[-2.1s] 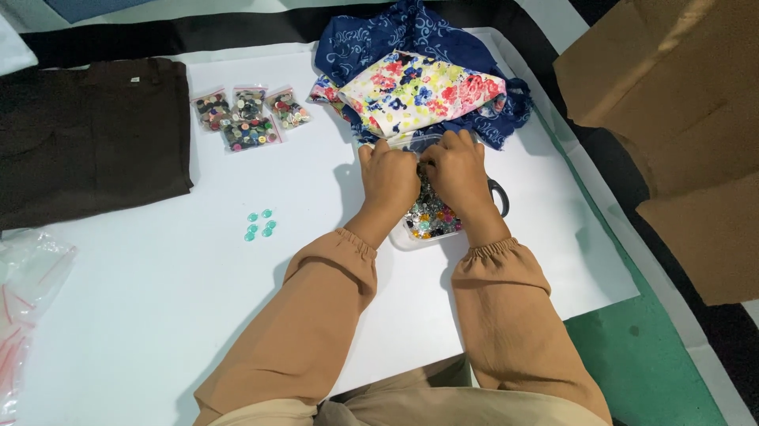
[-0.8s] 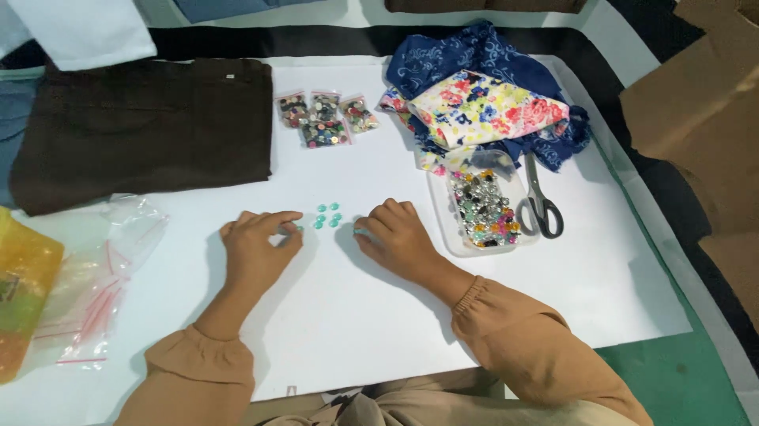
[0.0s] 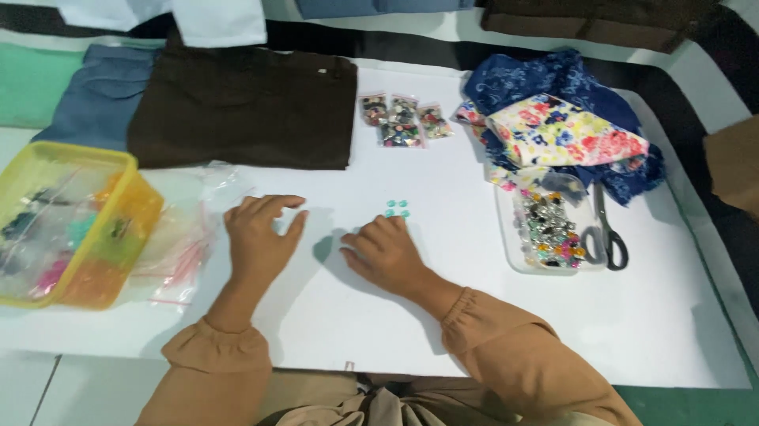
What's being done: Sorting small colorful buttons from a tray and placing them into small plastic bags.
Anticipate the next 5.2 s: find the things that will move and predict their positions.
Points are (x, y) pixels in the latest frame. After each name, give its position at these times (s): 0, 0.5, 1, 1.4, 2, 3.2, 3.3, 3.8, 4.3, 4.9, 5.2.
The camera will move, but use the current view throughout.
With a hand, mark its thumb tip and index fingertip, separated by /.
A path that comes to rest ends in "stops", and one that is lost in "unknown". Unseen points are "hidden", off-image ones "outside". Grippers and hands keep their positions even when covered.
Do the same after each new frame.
small clear zip bag: hidden hidden (199, 213) (191, 203) (253, 160) (343, 197) (343, 196) (338, 194) stops
turquoise button: (391, 204) (391, 204) (391, 204) (391, 204) (391, 204) (391, 204) (391, 204) (391, 204) (391, 204) (387, 191) (355, 171)
turquoise button: (406, 227) (389, 224) stops
left hand: (301, 215)/(301, 204) (210, 231)/(201, 205) (192, 208)/(189, 202) (188, 194)/(179, 197) (246, 162)/(238, 138) (354, 208)/(342, 186) (362, 205)/(344, 171) (349, 201)/(341, 173) (355, 200)/(339, 172) (356, 200)/(339, 171) (363, 203)/(340, 171)
right hand: (346, 248)/(346, 242) (246, 230)/(237, 220) (232, 217)/(228, 204) (238, 213)/(233, 193) (276, 178)/(261, 158) (354, 187)/(348, 180) (356, 188)/(350, 182) (357, 186)/(353, 174) (401, 202)/(394, 195) (395, 198)/(385, 188) (356, 180)/(352, 163)

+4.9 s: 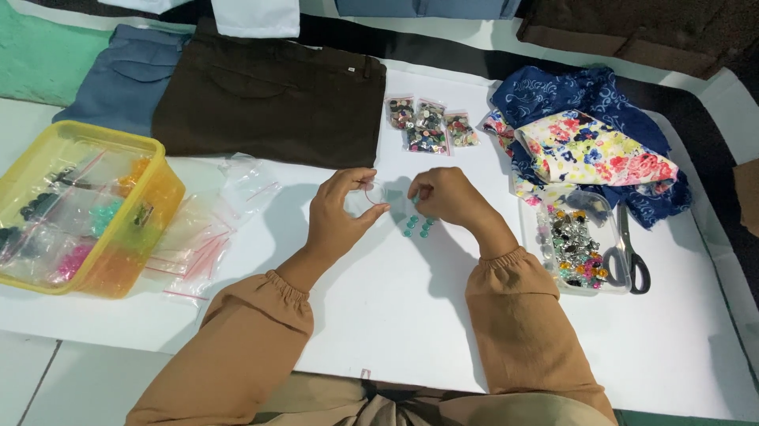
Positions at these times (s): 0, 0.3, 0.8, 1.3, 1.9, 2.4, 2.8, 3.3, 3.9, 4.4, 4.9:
turquoise button: (415, 199) (390, 177) hidden hidden hidden hidden hidden hidden hidden hidden hidden
turquoise button: (414, 219) (414, 219) (414, 219) (414, 219) (414, 219) (414, 219) (414, 219) (414, 219) (414, 219) (416, 224) (400, 186)
left hand: (387, 207)/(374, 176) (396, 211)/(375, 177) (393, 209)/(373, 174) (392, 210)/(373, 175) (392, 209)/(374, 175) (391, 210)/(373, 175) (393, 211)/(376, 176) (397, 219)/(381, 182) (395, 215)/(379, 178) (396, 215)/(379, 178) (401, 218)/(382, 181)
right hand: (422, 207)/(412, 195) (390, 187)/(387, 170) (393, 188)/(392, 173) (436, 231)/(423, 221) (436, 233)/(420, 225) (436, 240)/(420, 232) (431, 224)/(420, 211) (391, 200)/(389, 183) (423, 227)/(407, 216) (423, 232)/(408, 222) (399, 194)/(397, 177)

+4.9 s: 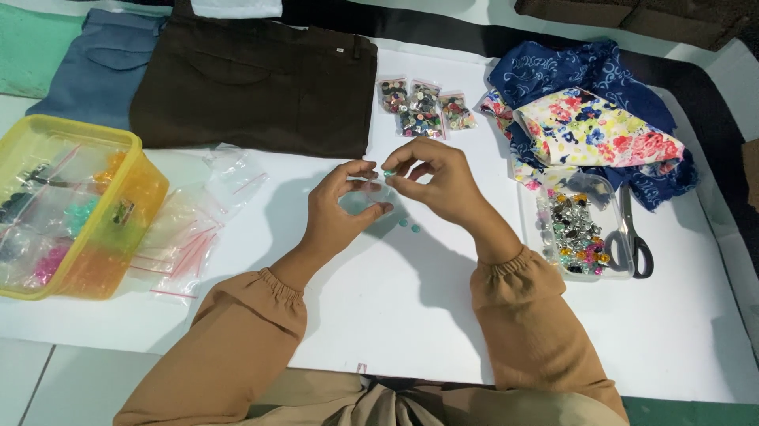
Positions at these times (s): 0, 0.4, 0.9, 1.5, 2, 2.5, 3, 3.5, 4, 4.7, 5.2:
small clear zip bag: (359, 198) (360, 198) (355, 194) (356, 195) (362, 198) (373, 209) (362, 207) (191, 223) outside hidden hidden
left hand: (392, 207)/(371, 169) (390, 207)/(370, 168) (387, 203)/(366, 164) (387, 205)/(367, 164) (391, 210)/(371, 170) (374, 184)/(387, 170) (358, 181)/(367, 182) (181, 229)/(167, 213) outside (24, 233)/(41, 208) (370, 219)/(386, 210)
right hand: (389, 182)/(386, 164) (381, 191)/(376, 173) (415, 233)/(407, 217) (410, 204)/(398, 195) (388, 177)/(380, 159) (393, 190)/(389, 184) (378, 190)/(375, 164) (187, 225)/(184, 170) (61, 194)/(7, 158) (87, 209)/(71, 198) (462, 200)/(454, 185)

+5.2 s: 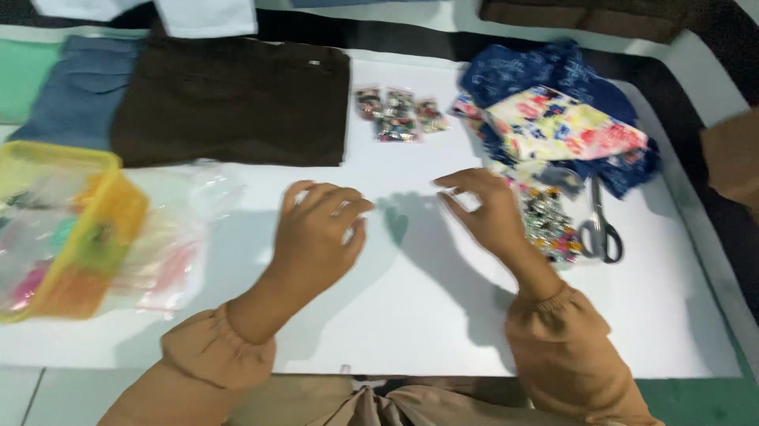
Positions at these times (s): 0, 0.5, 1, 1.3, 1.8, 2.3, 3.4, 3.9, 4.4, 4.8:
black button: hidden hidden hidden hidden hidden hidden hidden (507, 194) (395, 216) (390, 209)
black button: hidden hidden hidden hidden hidden hidden hidden (548, 191) (418, 224) (398, 210)
left hand: (356, 220)/(370, 210) (529, 210)/(539, 206) (524, 200)/(537, 190) (522, 199)/(534, 193) (524, 211)/(535, 210) (522, 204)/(530, 202) (522, 204)/(521, 206) (505, 197)/(508, 191) (394, 220)/(396, 213) (388, 214)/(391, 201)
right hand: (443, 197)/(434, 183) (561, 201)/(557, 189) (566, 202)/(559, 189) (572, 205)/(564, 193) (555, 219)/(553, 207) (556, 210)/(551, 202) (540, 219)/(540, 211) (554, 194)/(558, 189) (428, 224)/(429, 220) (406, 212)/(405, 206)

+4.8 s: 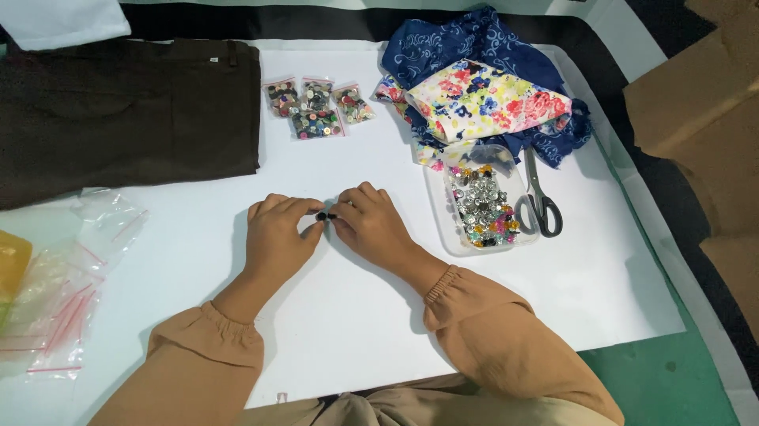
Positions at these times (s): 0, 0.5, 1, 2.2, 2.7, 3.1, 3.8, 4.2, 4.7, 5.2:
black button: hidden hidden hidden hidden (477, 197) (480, 190) (332, 225) (339, 226) stops
left hand: (319, 223)/(320, 209) (416, 227)/(425, 220) (455, 185)/(458, 185) (460, 186)/(464, 188) (463, 184)/(473, 183) (424, 179)/(435, 164) (312, 224)/(318, 213) (330, 223)/(338, 216) (467, 221)/(475, 213) (456, 220)/(466, 225)
right hand: (337, 219)/(335, 213) (472, 201)/(471, 193) (466, 219)/(464, 210) (464, 222)/(473, 209) (475, 203)/(482, 197) (481, 192)/(484, 188) (334, 228)/(333, 221) (370, 209)/(364, 197) (508, 166)/(503, 159) (494, 178)/(492, 170)

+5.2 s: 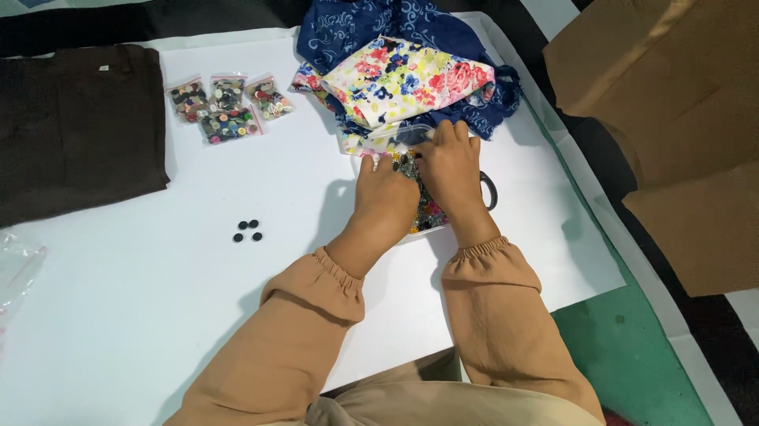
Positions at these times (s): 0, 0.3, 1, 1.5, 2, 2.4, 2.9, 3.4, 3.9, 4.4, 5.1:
left hand: (387, 210)/(397, 213) (392, 208)/(399, 210) (407, 172)/(404, 175) (257, 227)/(251, 225) (236, 247)/(233, 245) (237, 236)/(238, 228) (413, 201)/(416, 200) (398, 174)/(408, 164) (399, 166)/(411, 162) (408, 171)/(415, 161) (387, 166)/(397, 162)
right hand: (424, 161)/(419, 153) (424, 160)/(424, 156) (445, 126)/(445, 122) (292, 240)/(288, 244) (265, 247)/(258, 242) (336, 189)/(328, 177) (455, 192)/(450, 188) (446, 162)/(442, 158) (439, 174)/(433, 168) (439, 165)/(433, 156) (441, 196)/(440, 188)

